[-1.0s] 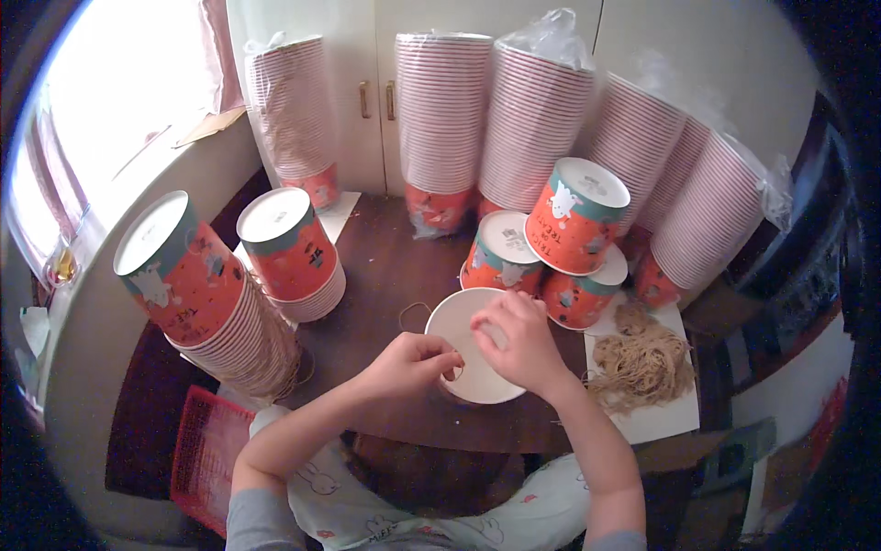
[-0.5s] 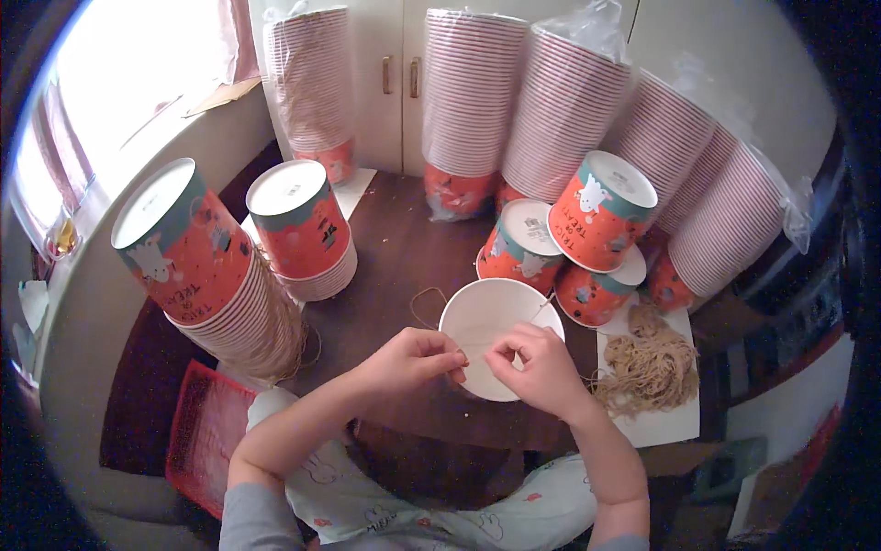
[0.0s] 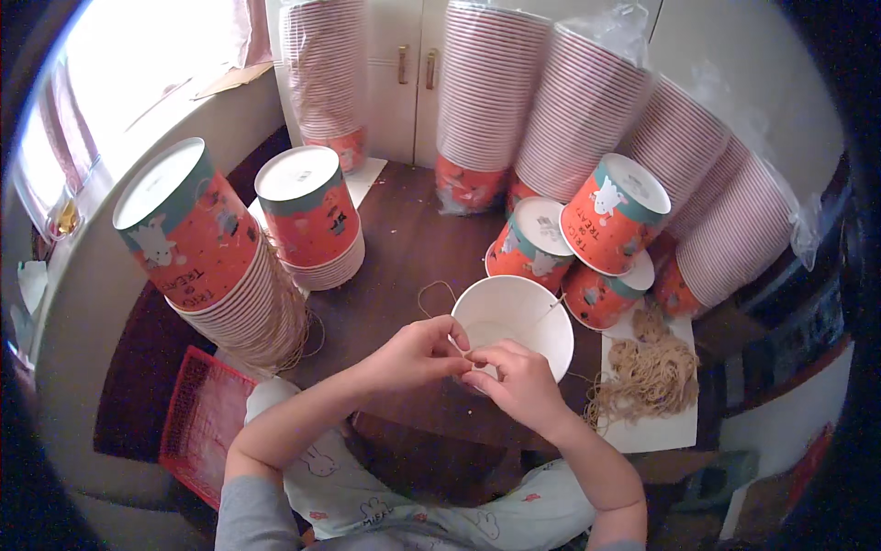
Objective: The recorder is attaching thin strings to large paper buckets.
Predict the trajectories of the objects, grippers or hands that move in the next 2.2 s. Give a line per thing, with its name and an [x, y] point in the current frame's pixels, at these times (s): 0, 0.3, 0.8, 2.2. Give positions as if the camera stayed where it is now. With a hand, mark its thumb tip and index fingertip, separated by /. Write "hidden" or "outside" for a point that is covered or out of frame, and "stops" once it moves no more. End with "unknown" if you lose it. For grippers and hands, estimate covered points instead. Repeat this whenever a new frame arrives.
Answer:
left hand: [465, 363]/[463, 352] [463, 353]/[456, 340] [456, 390]/[455, 376] [462, 371]/[462, 359]

